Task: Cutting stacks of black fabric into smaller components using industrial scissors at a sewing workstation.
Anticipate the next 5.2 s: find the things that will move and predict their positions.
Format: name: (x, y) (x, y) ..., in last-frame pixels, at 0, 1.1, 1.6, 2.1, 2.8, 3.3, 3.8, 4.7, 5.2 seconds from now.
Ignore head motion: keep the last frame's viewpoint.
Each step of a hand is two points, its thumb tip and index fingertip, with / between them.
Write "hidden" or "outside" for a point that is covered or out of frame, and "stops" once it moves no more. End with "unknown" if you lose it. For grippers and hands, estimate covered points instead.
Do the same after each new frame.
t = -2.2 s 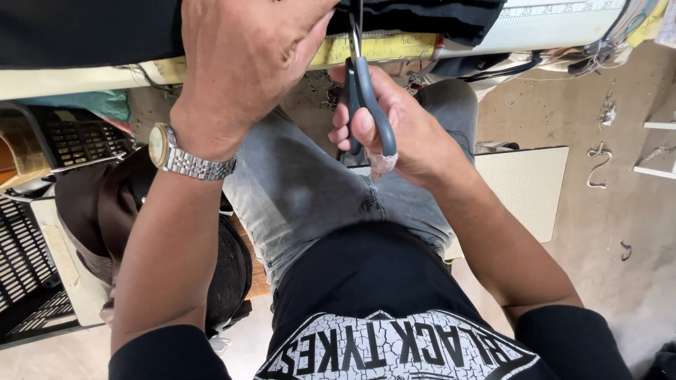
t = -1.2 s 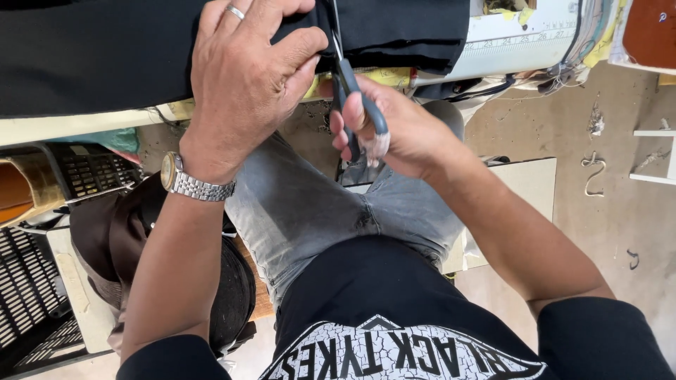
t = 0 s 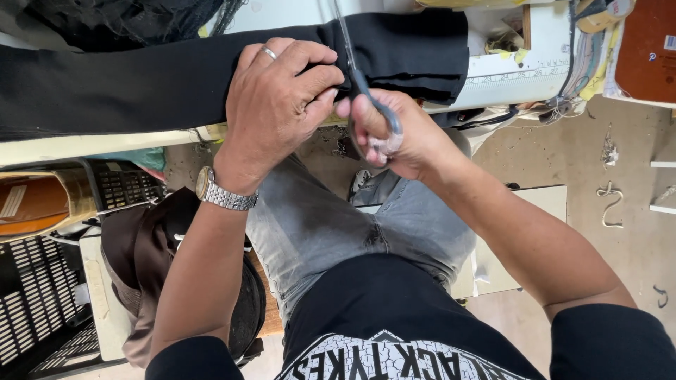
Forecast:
grey-handled scissors: (357, 80) (396, 134) (376, 173) (370, 167) (372, 155) (355, 119) (355, 119) (359, 93) (352, 78)
large layered black fabric: (217, 82) (233, 80) (229, 83) (229, 80) (226, 81) (228, 80) (230, 83) (222, 83) (207, 82)
left hand: (334, 85)/(336, 80) (329, 98)/(329, 81) (328, 62)/(328, 81) (329, 75)/(331, 63) (320, 81)/(334, 60) (323, 75)/(334, 76) (321, 69)/(337, 77) (332, 79)/(337, 83) (337, 87)/(340, 80)
right hand: (354, 97)/(342, 115) (407, 186)/(380, 148) (394, 218)/(362, 185) (381, 215)/(354, 180) (378, 205)/(354, 172) (355, 163)/(340, 136) (337, 157)/(340, 136) (357, 114)/(363, 132) (366, 90)/(347, 115)

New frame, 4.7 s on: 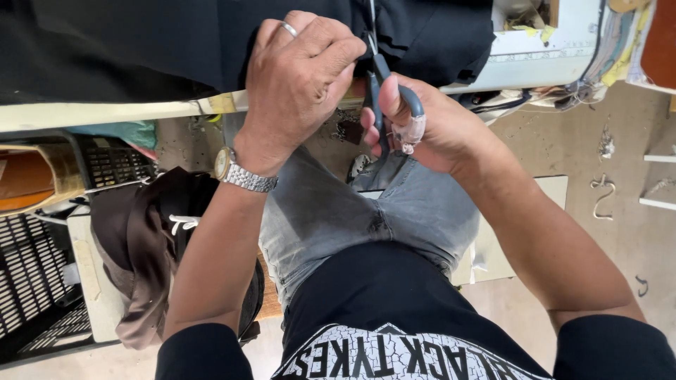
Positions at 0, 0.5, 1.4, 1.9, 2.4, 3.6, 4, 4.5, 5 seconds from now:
grey-handled scissors: (378, 65) (373, 47) (381, 66) (390, 178) (390, 168) (370, 104) (369, 106) (370, 99) (369, 83)
large layered black fabric: (227, 47) (210, 47) (220, 42) (249, 58) (246, 67) (242, 60) (244, 54) (240, 50) (241, 45)
left hand: (349, 49)/(355, 53) (354, 57)/(358, 50) (323, 34)/(330, 24) (346, 71)/(353, 62) (339, 58)/(353, 40) (336, 55)/(350, 63) (337, 59)/(353, 61) (337, 61)/(353, 61) (345, 66)/(353, 66)
right hand: (377, 88)/(378, 110) (391, 60)/(361, 91) (375, 112)/(362, 90) (396, 225)/(375, 192) (399, 214)/(372, 180) (376, 140)/(347, 121) (374, 141)/(347, 126) (376, 133)/(349, 126) (373, 113)/(352, 115)

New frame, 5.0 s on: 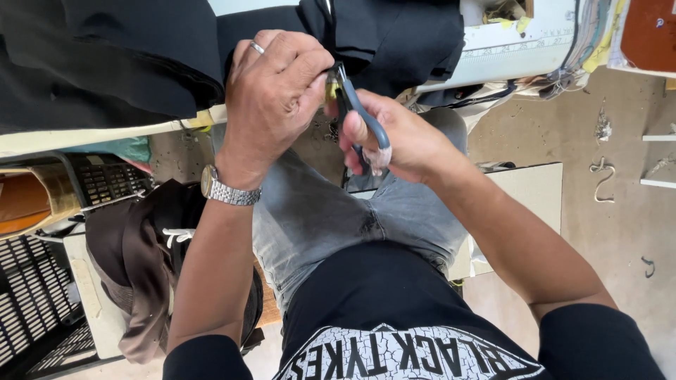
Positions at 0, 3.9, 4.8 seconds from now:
grey-handled scissors: (345, 87) (502, 233) hidden
stack of black fabric strips: (188, 216) (188, 216) (202, 299)
white fabric tie: (179, 235) (179, 235) (170, 255)
left hand: (320, 71)/(327, 70) (70, 284)/(41, 289) (194, 260)/(175, 257)
right hand: (348, 116)/(333, 119) (499, 241)/(515, 230) (199, 246)/(193, 228)

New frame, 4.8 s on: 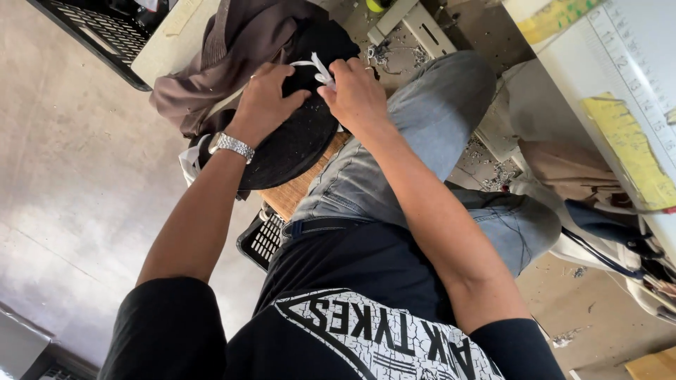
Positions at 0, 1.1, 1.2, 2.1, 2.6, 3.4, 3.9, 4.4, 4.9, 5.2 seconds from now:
stack of black fabric strips: (290, 132) (282, 128) (288, 127) (144, 65) (176, 82) (311, 130) (511, 233) (526, 220) (543, 204) (549, 214)
white fabric tie: (320, 72) (315, 80) (300, 98) (314, 90) stops
left hand: (305, 94)/(292, 72) (260, 125)/(270, 112) (272, 120)/(283, 110) (142, 92)/(129, 67) (192, 129)/(179, 104) (225, 167)/(194, 153) (210, 161)/(207, 152) (227, 145)/(219, 120) (539, 210)/(548, 183) (526, 239)/(537, 205)
right hand: (322, 89)/(333, 71) (321, 86)/(329, 89) (304, 109)/(306, 101) (314, 88)/(309, 83) (252, 146)/(254, 104) (333, 186)/(325, 173) (625, 226)/(615, 196) unknown

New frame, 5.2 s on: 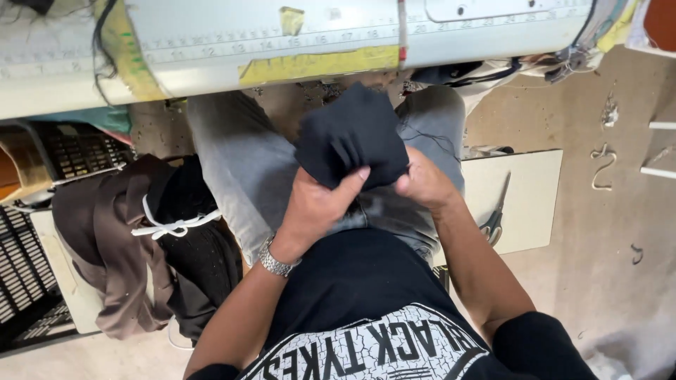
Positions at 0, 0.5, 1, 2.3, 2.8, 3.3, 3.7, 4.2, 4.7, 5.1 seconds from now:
stack of black fabric strips: (354, 139) (380, 161) (376, 165) (377, 165) (375, 166) (373, 160) (371, 161) (371, 159) (371, 158) (367, 163)
left hand: (360, 174)/(345, 140) (375, 177)/(379, 152) (378, 190)/(374, 142) (356, 167)/(365, 145) (358, 178)/(362, 171) (358, 189)/(358, 166) (354, 184)/(356, 164) (353, 180)/(354, 164) (353, 187)/(354, 161) (332, 163)/(330, 151)
right hand: (388, 180)/(369, 149) (381, 168)/(380, 154) (378, 174)/(371, 148) (374, 169)/(362, 150) (373, 162)/(359, 152) (374, 154)/(360, 147) (375, 154)/(362, 147) (376, 154)/(366, 152) (374, 153)/(368, 155) (371, 161)/(361, 153)

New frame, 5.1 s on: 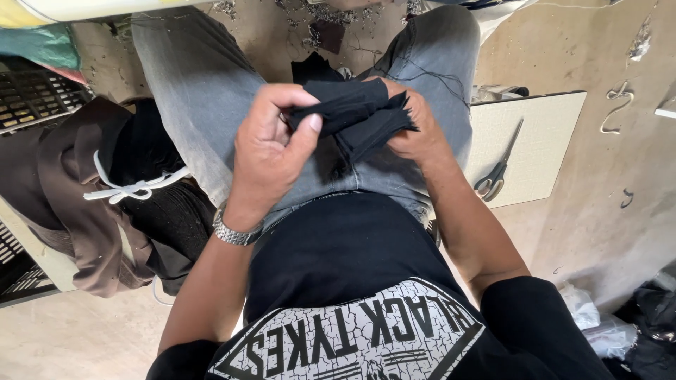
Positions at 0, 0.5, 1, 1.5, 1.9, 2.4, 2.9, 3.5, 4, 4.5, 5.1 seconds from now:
stack of black fabric strips: (359, 116) (349, 104) (353, 107) (352, 105) (350, 104) (346, 103) (341, 113) (350, 111) (394, 72) (437, 34) (361, 92)
left hand: (313, 119)/(311, 102) (343, 142)/(338, 113) (341, 132)/(343, 118) (337, 132)/(341, 117) (347, 144)/(339, 112) (337, 135)/(335, 112) (312, 84)/(302, 79) (297, 144)/(316, 139) unknown
right hand: (365, 112)/(352, 103) (360, 112)/(349, 113) (355, 111)/(348, 107) (345, 110)/(343, 104) (353, 106)/(346, 109) (345, 107)/(344, 111) (344, 131)/(341, 97) (388, 108)/(372, 74) unknown

